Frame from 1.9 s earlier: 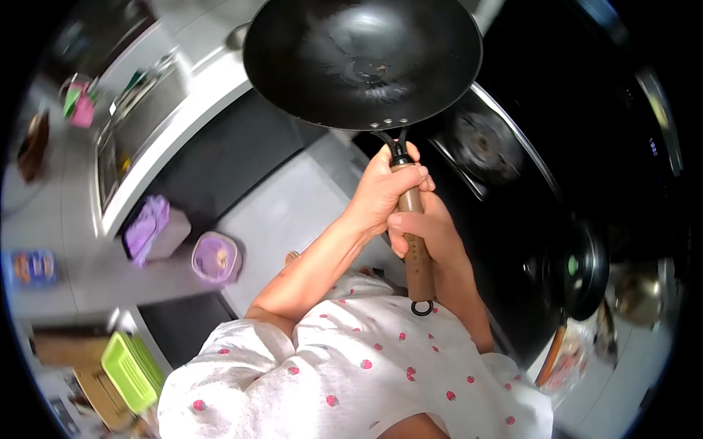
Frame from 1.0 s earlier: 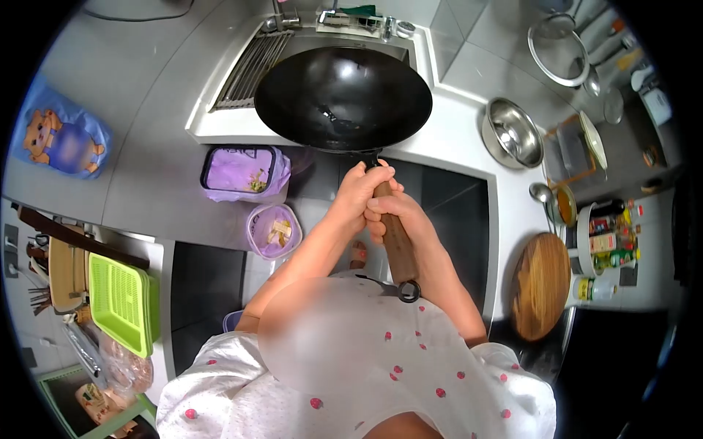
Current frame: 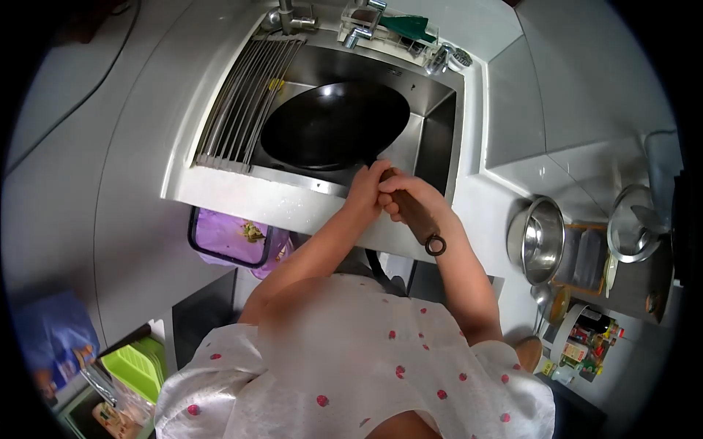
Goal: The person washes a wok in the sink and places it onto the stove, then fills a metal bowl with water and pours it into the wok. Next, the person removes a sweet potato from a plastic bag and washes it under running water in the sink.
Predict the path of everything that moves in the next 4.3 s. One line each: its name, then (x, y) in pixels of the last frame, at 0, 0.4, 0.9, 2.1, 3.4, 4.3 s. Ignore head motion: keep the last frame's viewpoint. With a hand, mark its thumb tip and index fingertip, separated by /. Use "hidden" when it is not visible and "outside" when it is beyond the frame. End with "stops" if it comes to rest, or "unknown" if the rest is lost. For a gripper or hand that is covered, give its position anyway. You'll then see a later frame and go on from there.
black wok with wooden handle: (335, 125) (324, 129) (325, 134) (333, 145) stops
left hand: (388, 161)/(394, 174) (378, 148)/(384, 163) (407, 156)/(405, 179) (310, 21)/(307, 15) (324, 12)/(318, 7) (321, 16)/(324, 11)
right hand: (386, 182)/(390, 187) (384, 166)/(385, 172) (412, 184)/(416, 178) (308, 29)/(319, 15) (338, 43)/(332, 44) (329, 27)/(322, 25)

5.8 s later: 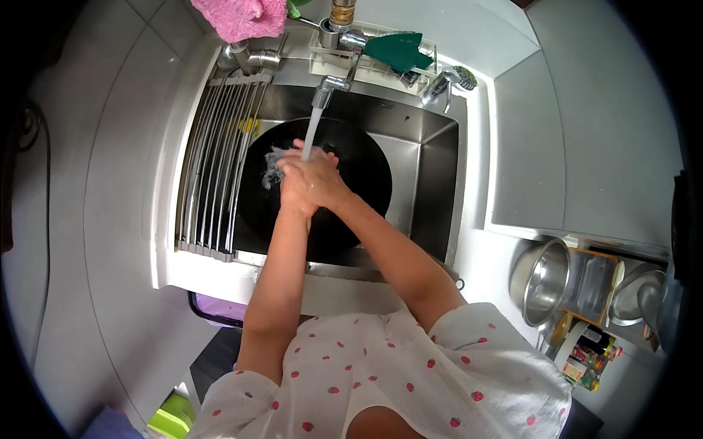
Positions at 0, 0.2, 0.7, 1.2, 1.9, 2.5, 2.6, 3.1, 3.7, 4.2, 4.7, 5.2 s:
green scouring pad: (399, 52) (399, 52) (419, 24) (325, 206) (310, 154) (279, 194) (273, 202) hidden hidden (290, 186) (279, 197) hidden
left hand: (292, 153)/(310, 149) (286, 150)/(302, 149) (288, 158)/(304, 156) (292, 185)/(299, 179) (291, 207)/(297, 201) (291, 203)/(296, 197) (291, 202)/(295, 196) (290, 203)/(294, 195) (295, 207)/(298, 202) (293, 211)/(297, 208) (291, 213)/(295, 211) (261, 208)/(268, 204)
right hand: (289, 172)/(280, 160) (349, 129)/(348, 113) (438, 30)/(439, 29) (341, 212)/(342, 204) (313, 172)/(310, 161) (316, 205)/(311, 198) (280, 206)/(276, 200) (356, 206)/(353, 198) (380, 210)/(370, 205) (308, 211)/(299, 205) (290, 199)/(287, 188) (265, 221)/(272, 209)

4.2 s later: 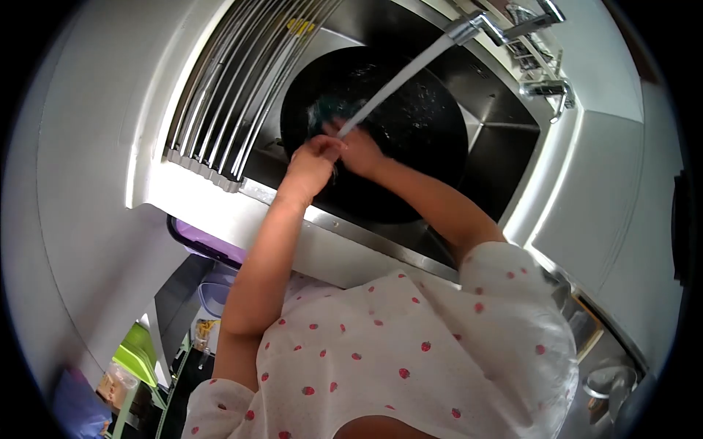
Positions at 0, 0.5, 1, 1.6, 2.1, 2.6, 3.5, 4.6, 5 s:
green scouring pad: (330, 112) (309, 120) hidden hidden hidden (329, 80) hidden hidden hidden
left hand: (337, 148)/(341, 146) (333, 150)/(338, 148) (300, 133)/(311, 131) (308, 129)/(318, 125) (343, 129)/(349, 125) (333, 129)/(339, 125) stops
right hand: (344, 149)/(334, 138) (325, 127)/(325, 112) (292, 148)/(303, 133) (348, 161)/(333, 140) (339, 118)/(328, 104) (320, 113)/(318, 106) (415, 195)/(407, 182) (339, 151)/(333, 137) (366, 150)/(365, 133)

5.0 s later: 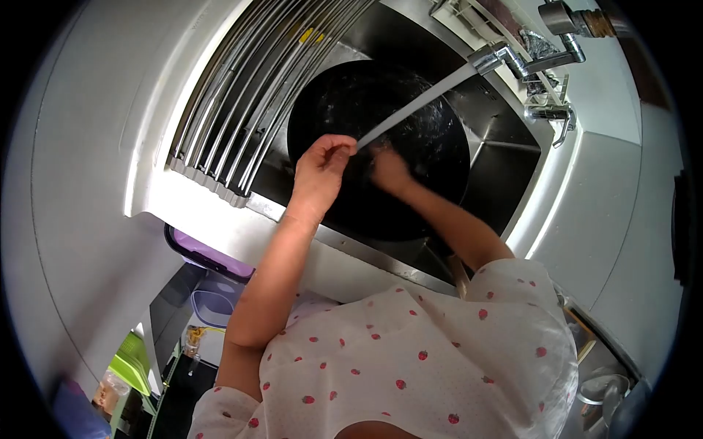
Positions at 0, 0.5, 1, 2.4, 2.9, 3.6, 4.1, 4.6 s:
green scouring pad: hidden (314, 92) hidden hidden (459, 165) hidden hidden (456, 132)
left hand: (345, 149)/(354, 144) (326, 146)/(334, 142) (357, 147)/(366, 144) (354, 124)/(366, 127) (350, 124)/(361, 127) (339, 126)/(347, 126) (341, 128)/(353, 131) (381, 93)/(397, 103)
right hand: (371, 166)/(370, 149) (313, 86)/(326, 78) (439, 143)/(439, 138) (392, 200)/(393, 184) (438, 207)/(434, 190) (337, 175)/(331, 159) (338, 145)/(338, 136) (482, 162)/(489, 145)

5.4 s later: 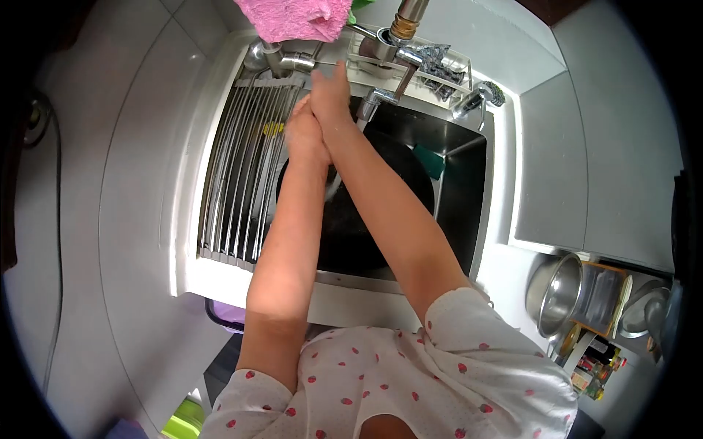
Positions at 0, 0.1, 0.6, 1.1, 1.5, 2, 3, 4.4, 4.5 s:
black wok with wooden handle: (345, 209) (345, 209) (345, 209) (345, 209) (379, 235) (402, 274) outside (368, 363) (358, 337)
left hand: (312, 97)/(326, 95) (307, 96)/(317, 90) (315, 106)/(325, 105) (409, 245)/(411, 252) (437, 257)/(440, 272) (447, 266)/(455, 271) (498, 385)/(505, 389) (410, 374)/(408, 369) (397, 361)/(397, 356)
right hand: (315, 73)/(339, 63) (302, 61)/(333, 46) (295, 82)/(319, 58) (430, 237)/(441, 233) (436, 270)/(430, 269) (448, 298)/(443, 291) (474, 415)/(487, 376) (388, 389)/(394, 351) (378, 376)/(385, 337)

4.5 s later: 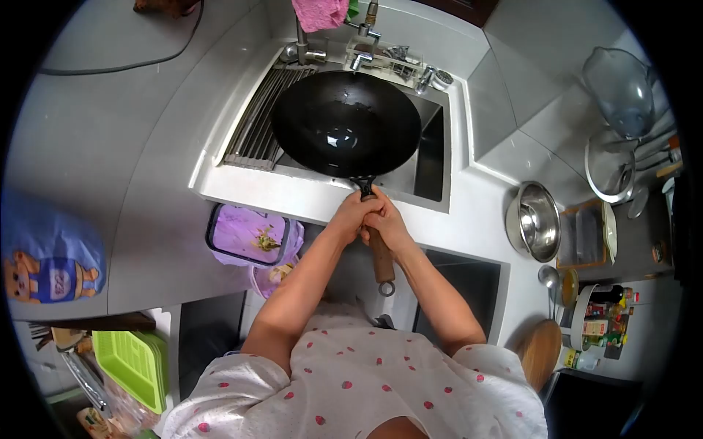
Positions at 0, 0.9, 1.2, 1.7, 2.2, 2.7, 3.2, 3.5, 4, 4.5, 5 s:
black wok with wooden handle: (346, 124) (350, 108) (352, 110) (354, 113) (347, 121) (347, 115) (346, 115) (346, 113) stops
left hand: (381, 202)/(381, 204) (365, 190)/(366, 187) (365, 187)/(364, 185) (357, 182)/(354, 189) (353, 185)/(351, 192) (354, 181)/(349, 189) (354, 181)/(349, 189) (353, 179)/(349, 187) (352, 174)/(352, 184) stops
right hand: (365, 219)/(369, 187) (350, 199)/(363, 170) (351, 199)/(368, 173) (360, 156)/(356, 154) (330, 82)/(335, 68) (326, 76)/(331, 65) (324, 56)/(331, 43) (322, 57)/(329, 44) (322, 54)/(325, 39) (327, 57)/(335, 44) (311, 58)/(324, 45)

